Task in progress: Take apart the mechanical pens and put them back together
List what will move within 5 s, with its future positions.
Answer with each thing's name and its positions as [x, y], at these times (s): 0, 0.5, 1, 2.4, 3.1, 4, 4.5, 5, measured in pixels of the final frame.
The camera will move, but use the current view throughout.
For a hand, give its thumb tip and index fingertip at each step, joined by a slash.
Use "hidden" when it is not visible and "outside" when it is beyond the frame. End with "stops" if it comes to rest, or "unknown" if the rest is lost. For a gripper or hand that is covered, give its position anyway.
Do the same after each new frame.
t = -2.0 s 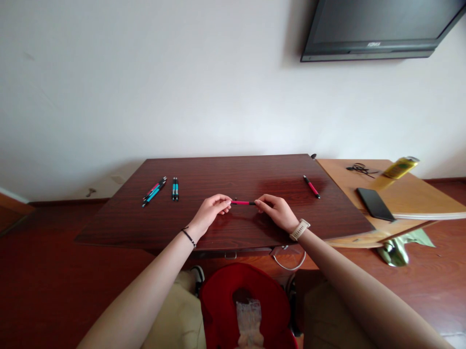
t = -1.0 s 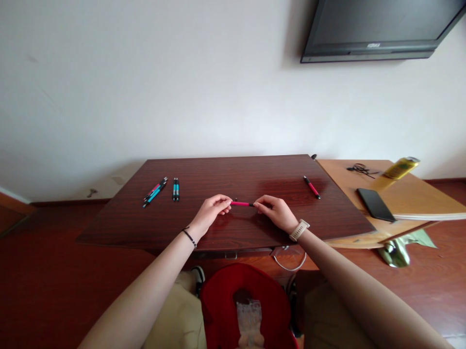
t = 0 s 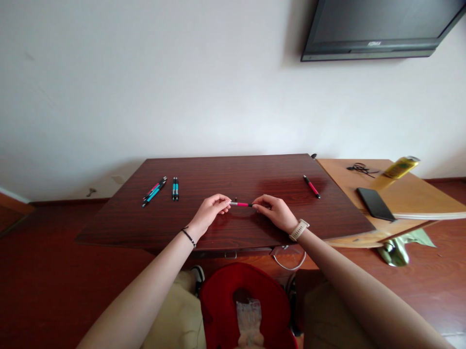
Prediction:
red mechanical pen with black grip: [242, 205] [243, 204] [242, 206] [243, 201] [248, 198] [239, 203] [234, 203] [225, 203]
left hand: [231, 201]/[231, 203] [232, 201]/[232, 203] [232, 200]/[233, 203] [226, 196]/[228, 199] [217, 193]/[222, 198] [227, 202]/[228, 202] [222, 204]/[223, 204] [222, 201]/[222, 202]
right hand: [254, 207]/[254, 207] [256, 202]/[259, 212] [252, 208]/[252, 208] [256, 203]/[256, 203] [262, 201]/[262, 200] [252, 203]/[252, 202] [247, 204]/[247, 203] [240, 198]/[237, 196]

